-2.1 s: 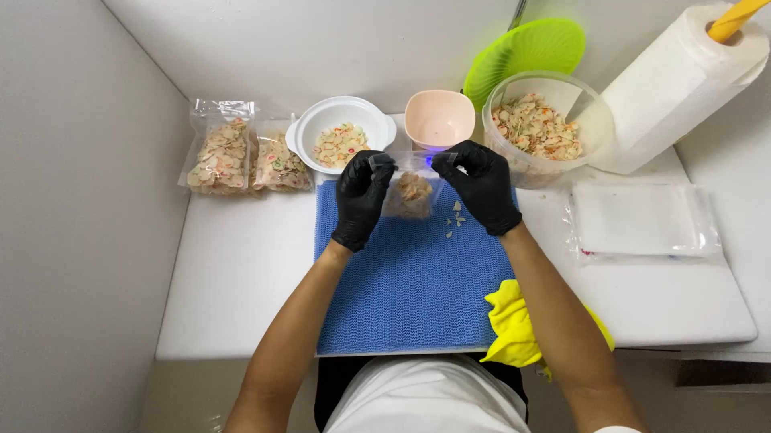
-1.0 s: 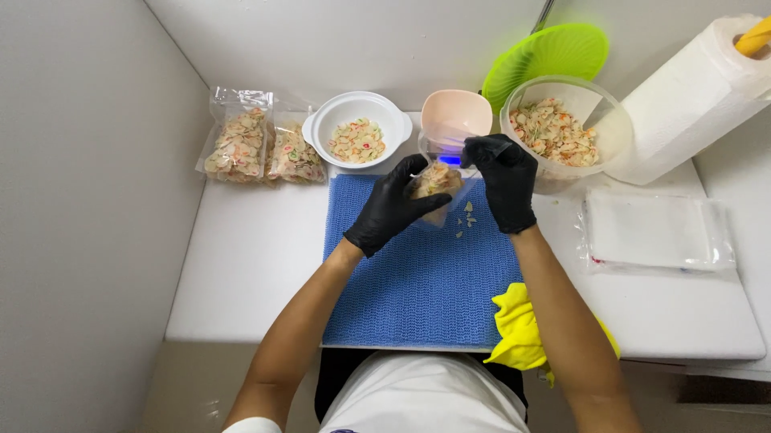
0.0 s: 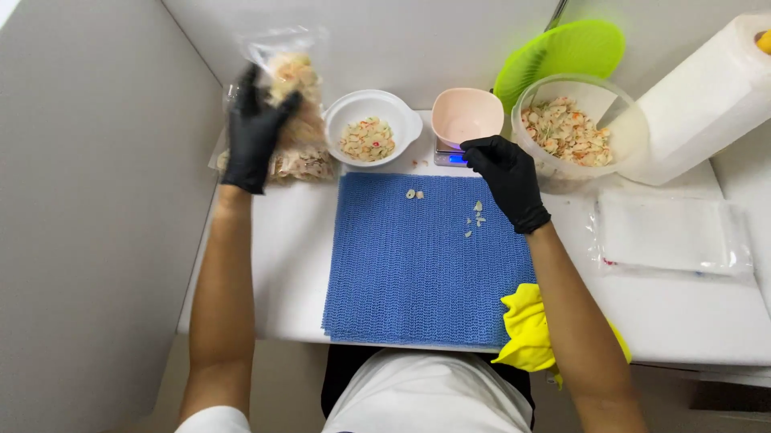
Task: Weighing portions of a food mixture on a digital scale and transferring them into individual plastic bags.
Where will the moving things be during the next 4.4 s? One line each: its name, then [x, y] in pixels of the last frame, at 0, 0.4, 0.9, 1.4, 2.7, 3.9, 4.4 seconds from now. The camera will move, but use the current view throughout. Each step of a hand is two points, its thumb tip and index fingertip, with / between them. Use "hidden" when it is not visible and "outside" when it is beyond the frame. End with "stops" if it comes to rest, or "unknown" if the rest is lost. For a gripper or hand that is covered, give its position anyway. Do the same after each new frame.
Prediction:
filled clear zip bag: [289, 82] [271, 120] [284, 128] stops
left hand: [296, 94]/[259, 60] [270, 94]/[246, 87] [384, 134]/[369, 111] [489, 237]/[467, 237] [479, 226]/[462, 229] [479, 227]/[455, 235] [478, 224]/[457, 229]
right hand: [471, 154]/[464, 146] [463, 154]/[460, 148] [523, 125]/[519, 123] [756, 103]/[752, 97] [536, 144]/[542, 121] [579, 103]/[569, 93] [477, 100]/[466, 89]

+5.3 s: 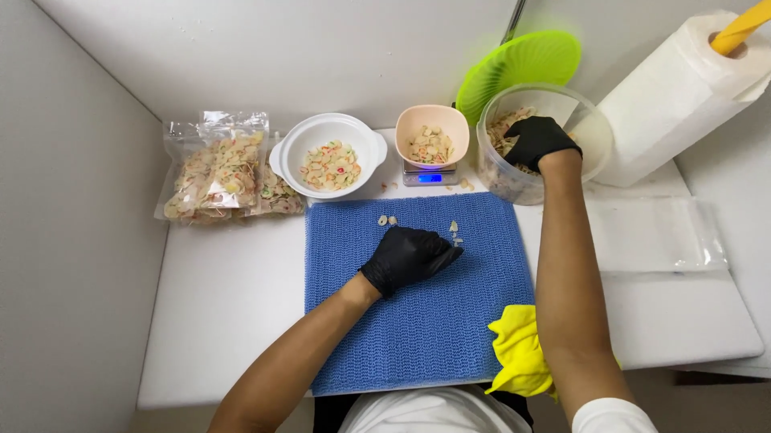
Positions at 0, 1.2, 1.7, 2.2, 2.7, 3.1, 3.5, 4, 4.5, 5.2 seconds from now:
left hand: [461, 249]/[434, 259] [456, 245]/[447, 249] [455, 242]/[446, 245] [457, 242]/[450, 244] [457, 243]/[449, 243] [456, 245]/[448, 244] [459, 244]/[449, 245] [453, 244]/[445, 247] stops
right hand: [506, 164]/[510, 135] [525, 105]/[524, 88] [433, 134]/[438, 97] [475, 164]/[491, 123] [491, 158]/[497, 130] [502, 162]/[525, 137] [508, 167]/[513, 146] [503, 165]/[509, 143] [499, 161]/[516, 133] [511, 96]/[511, 84]

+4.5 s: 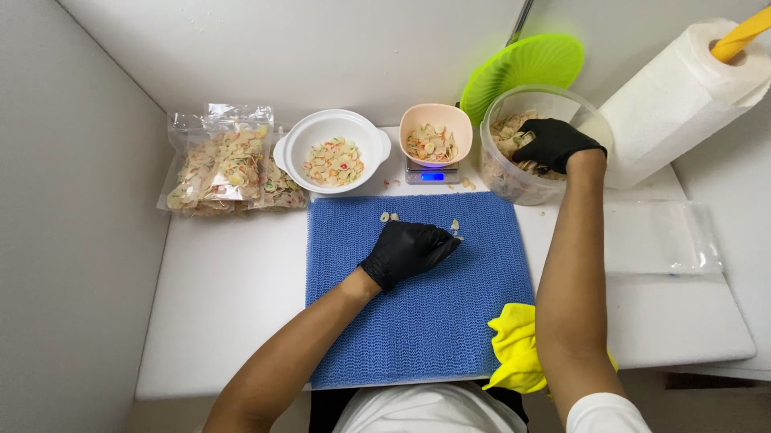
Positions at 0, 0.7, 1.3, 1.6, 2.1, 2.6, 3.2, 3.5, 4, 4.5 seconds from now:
right hand: [501, 160]/[518, 133] [515, 96]/[515, 83] [455, 117]/[447, 93] [545, 103]/[534, 100] [498, 140]/[521, 116] [488, 157]/[495, 131] [526, 142]/[536, 117] [540, 134]/[547, 105] [488, 99]/[486, 74] [479, 72]/[473, 66]

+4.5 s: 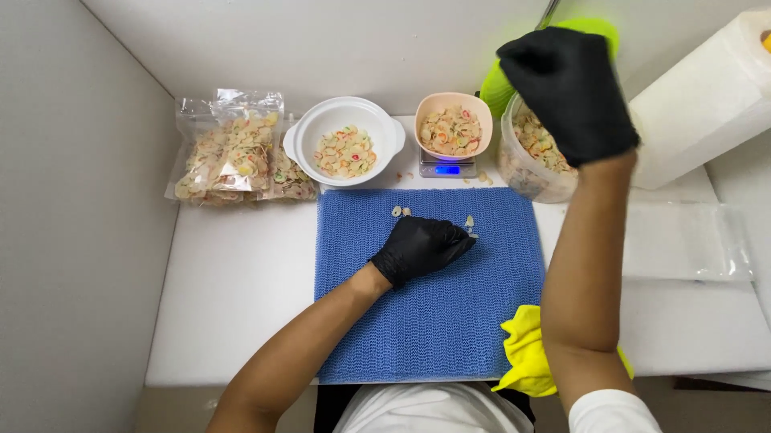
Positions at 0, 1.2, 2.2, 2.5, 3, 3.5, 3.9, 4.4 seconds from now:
left hand: [472, 242]/[460, 245] [473, 242]/[456, 245] [472, 243]/[457, 246] [473, 243]/[458, 244] [474, 248]/[462, 245] [441, 218]/[432, 195] [440, 211]/[430, 178] [443, 211]/[432, 181]
right hand: [506, 60]/[498, 54] [450, 131]/[462, 125] [444, 63]/[440, 53] [540, 9]/[546, 34] [534, 9]/[543, 34] unknown

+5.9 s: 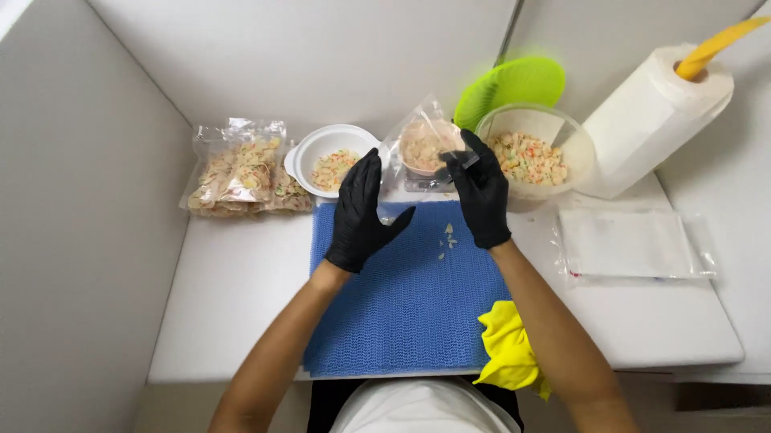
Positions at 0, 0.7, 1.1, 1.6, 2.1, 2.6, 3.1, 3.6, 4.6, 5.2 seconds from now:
empty clear zip bag: [416, 156] [408, 188] [413, 185] [407, 189] [407, 194] [407, 191] [403, 204] [404, 216] [387, 238] [386, 238]
left hand: [415, 207]/[379, 163] [395, 231]/[344, 177] [382, 204]/[374, 187] [362, 194]/[358, 182] [368, 199]/[364, 186] [364, 197]/[362, 185] [364, 195]/[362, 185] [376, 204]/[348, 174] [410, 259]/[404, 209] [405, 257]/[400, 217]
right hand: [453, 163]/[466, 135] [455, 164]/[462, 149] [465, 160]/[466, 151] [457, 170]/[452, 156] [444, 175]/[449, 167] [453, 169]/[462, 172] [439, 180]/[448, 182] [434, 191]/[443, 192] [414, 240]/[403, 240] [401, 232]/[389, 237]

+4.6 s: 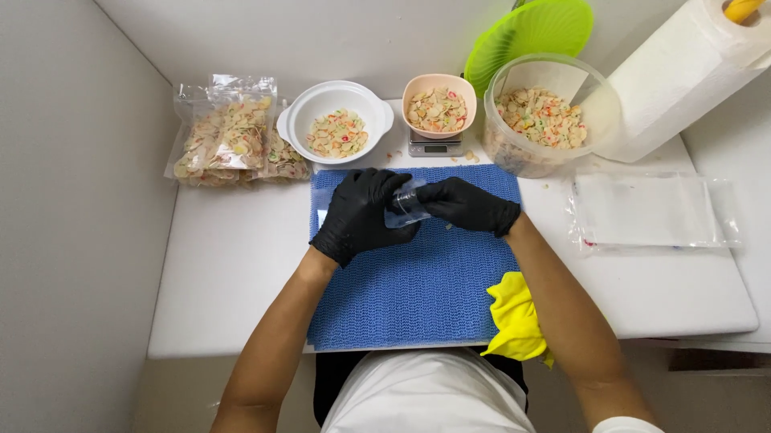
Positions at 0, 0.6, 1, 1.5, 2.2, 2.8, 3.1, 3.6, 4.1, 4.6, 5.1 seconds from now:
empty clear zip bag: [392, 204] [391, 204] [397, 204] [400, 205] [394, 191] [378, 183] [373, 182] [384, 187] [387, 189] stops
small pink bowl: [438, 106] [438, 106] [438, 106] [438, 106] [437, 104] [433, 141] [441, 173] stops
left hand: [417, 227]/[410, 173] [412, 225]/[406, 181] [420, 229]/[412, 184] [418, 232]/[418, 185] [409, 208]/[396, 166] [396, 201]/[381, 152] [390, 202]/[376, 150] [400, 206]/[386, 150] [399, 208]/[389, 152] [410, 215]/[399, 156] [408, 215]/[398, 156]
right hand: [421, 206]/[409, 207] [407, 198]/[394, 204] [407, 202]/[400, 212] [405, 220]/[396, 213] [438, 137]/[435, 116] [442, 178]/[444, 175] [448, 209]/[446, 208] [442, 190]/[441, 169] [441, 175]/[435, 170] [423, 168]/[423, 161] [425, 192]/[424, 179]

